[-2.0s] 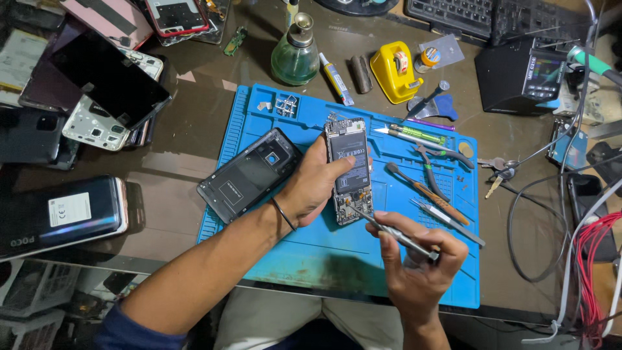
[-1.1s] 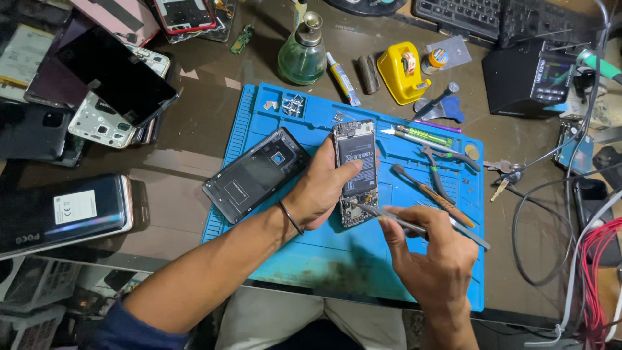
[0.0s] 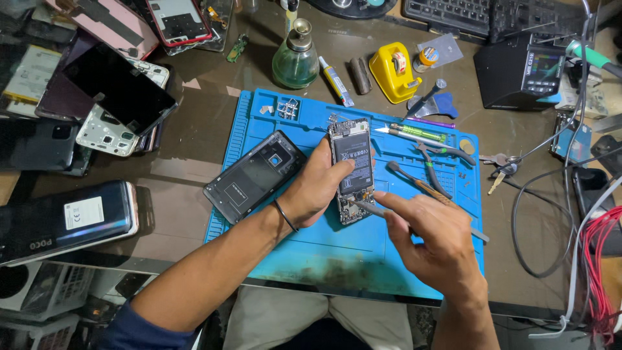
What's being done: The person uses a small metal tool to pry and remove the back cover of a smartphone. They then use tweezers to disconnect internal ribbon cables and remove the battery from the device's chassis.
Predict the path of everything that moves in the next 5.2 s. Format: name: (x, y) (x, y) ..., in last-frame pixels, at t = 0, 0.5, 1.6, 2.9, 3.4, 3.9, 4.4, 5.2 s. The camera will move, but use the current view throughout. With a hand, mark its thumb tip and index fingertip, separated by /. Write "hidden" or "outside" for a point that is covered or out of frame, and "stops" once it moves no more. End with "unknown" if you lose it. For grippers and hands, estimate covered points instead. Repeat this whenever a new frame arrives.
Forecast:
opened smartphone with exposed battery: (353, 171) (357, 172) (355, 173) (318, 133) (331, 146) (338, 148) (348, 159) (349, 159)
silver precision screwdriver: (391, 217) (395, 219) (403, 216) (404, 164) (410, 168) (416, 172) (392, 211) (412, 199)
small black and orange flex cable: (363, 196) (363, 196) (363, 196) (363, 196) (363, 196) (363, 196) (366, 191) (370, 183)
left hand: (355, 162)/(364, 145) (357, 161)/(358, 144) (358, 164)/(348, 154) (316, 123)/(311, 103) (332, 135)/(331, 118) (337, 141)/(336, 120) (349, 148)/(347, 135) (348, 148)/(350, 128)
right hand: (393, 211)/(377, 196) (381, 231)/(390, 205) (408, 209)/(386, 203) (394, 159)/(367, 152) (405, 171)/(390, 161) (403, 163)/(398, 157) (368, 186)/(365, 183) (381, 178)/(375, 176)

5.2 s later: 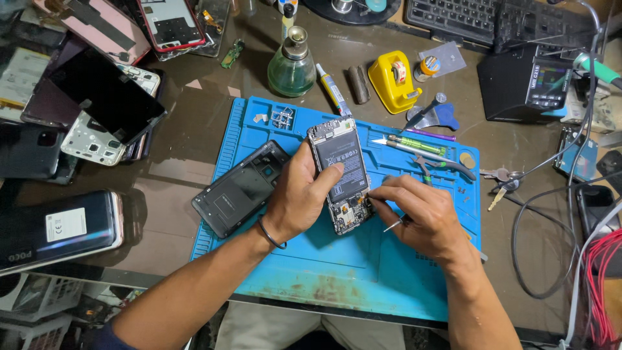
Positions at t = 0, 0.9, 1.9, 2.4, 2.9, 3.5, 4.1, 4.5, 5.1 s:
opened smartphone with exposed battery: (341, 175) (345, 182) (333, 170) (265, 114) (298, 133) (341, 176) (347, 183) (347, 184) (332, 161)
silver precision screwdriver: (405, 220) (402, 214) (412, 217) (391, 142) (411, 142) (408, 222) (387, 231) (385, 235) hidden
small black and orange flex cable: (363, 200) (363, 213) hidden hidden (361, 138) stops
left hand: (340, 164)/(342, 143) (344, 172)/(349, 148) (330, 157)/(333, 140) (247, 101)/(236, 85) (294, 120)/(288, 98) (342, 164)/(344, 145) (347, 172)/(350, 151) (349, 171)/(351, 150) (328, 152)/(328, 133)
right hand: (373, 196)/(368, 194) (369, 211)/(372, 210) (375, 214)/(377, 210) (375, 140)/(371, 127) (387, 140)/(384, 127) (378, 199)/(376, 197) (374, 206)/(370, 201) (375, 213)/(371, 204) (379, 207)/(367, 188)

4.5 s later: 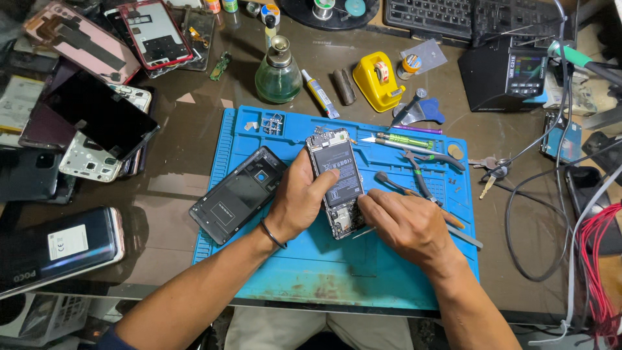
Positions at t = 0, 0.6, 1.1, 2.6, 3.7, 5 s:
opened smartphone with exposed battery: (337, 183) (321, 161) (321, 163) (326, 168) (333, 177) (331, 176)
silver precision screwdriver: (377, 228) hidden hidden (384, 211) stops
left hand: (337, 170)/(339, 149) (316, 153)/(315, 135) (318, 155)/(316, 136) (326, 163)/(321, 152) (333, 170)/(327, 159) (333, 171)/(326, 160)
right hand: (365, 208)/(361, 200) (369, 202)/(356, 184) (365, 203)/(357, 192) (375, 215)/(377, 193) (380, 221)/(399, 225) (388, 211)/(363, 193)

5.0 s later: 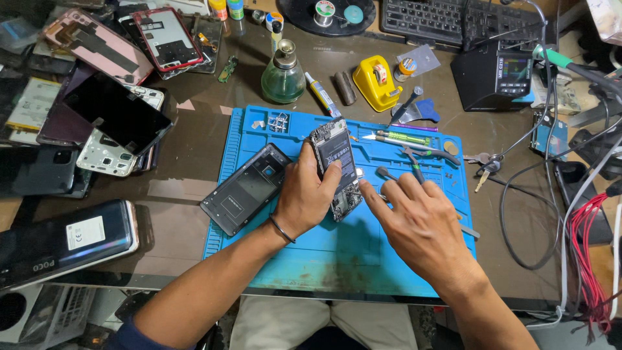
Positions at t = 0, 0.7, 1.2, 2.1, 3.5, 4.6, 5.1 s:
opened smartphone with exposed battery: (336, 167) (330, 158) (330, 155) (331, 154) (308, 139) (302, 128) (335, 119)
silver precision screwdriver: (386, 199) (359, 197) (355, 198) (371, 188) (397, 159) (387, 143) (394, 137)
left hand: (338, 162)/(331, 152) (333, 151)/(327, 143) (330, 152)/(325, 141) (328, 155)/(323, 140) (302, 135)/(295, 120) (290, 120)/(280, 104) (301, 117)/(317, 109)
right hand: (391, 197)/(367, 181) (335, 201)/(342, 182) (335, 197)/(344, 184) (339, 194)/(352, 183) (372, 165)/(378, 164) (372, 144)/(371, 146) (388, 141)/(383, 152)

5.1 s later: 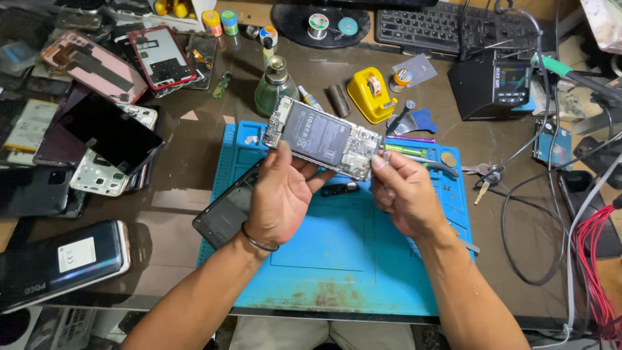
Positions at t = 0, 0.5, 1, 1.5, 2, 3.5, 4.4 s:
opened smartphone with exposed battery: (322, 137) (367, 227) (348, 191) (331, 190) (340, 254) (341, 236) (341, 236)
silver precision screwdriver: (383, 154) (418, 182) (409, 165) (404, 159) (479, 172) (415, 191) (413, 206)
left hand: (285, 138)/(301, 129) (371, 228)/(376, 216) (357, 188)/(356, 178) (339, 177)/(341, 165) (355, 256)/(361, 211) (414, 326)/(434, 334) (392, 219)/(403, 202)
right hand: (377, 157)/(373, 169) (393, 176)/(400, 196) (402, 170)/(401, 150) (408, 178)/(417, 162) (507, 165)/(482, 165) (399, 202)/(425, 171) (391, 203)/(406, 193)

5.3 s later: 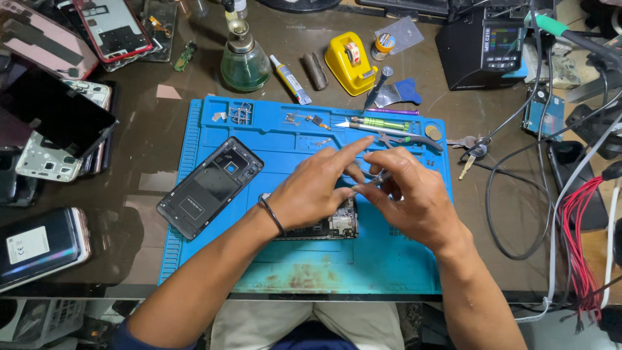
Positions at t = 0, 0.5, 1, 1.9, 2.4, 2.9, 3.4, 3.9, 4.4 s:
silver precision screwdriver: (382, 180) (387, 178) (383, 183) (393, 180) (384, 196) (381, 199) (378, 211) (378, 207) (378, 205)
left hand: (352, 198)/(372, 140) (343, 204)/(358, 168) (344, 207)/(344, 184) (349, 201)/(346, 192) (318, 140)/(319, 137) (314, 141)/(317, 138) (350, 195)/(356, 189) (326, 208)/(331, 189) (309, 248)/(317, 186)
right hand: (363, 186)/(363, 155) (371, 177)/(383, 160) (371, 191)/(382, 167) (375, 184)/(402, 155) (368, 200)/(377, 173) (365, 205)/(374, 179) (361, 214)/(367, 200) (365, 221)/(369, 193) (368, 215)/(365, 185)

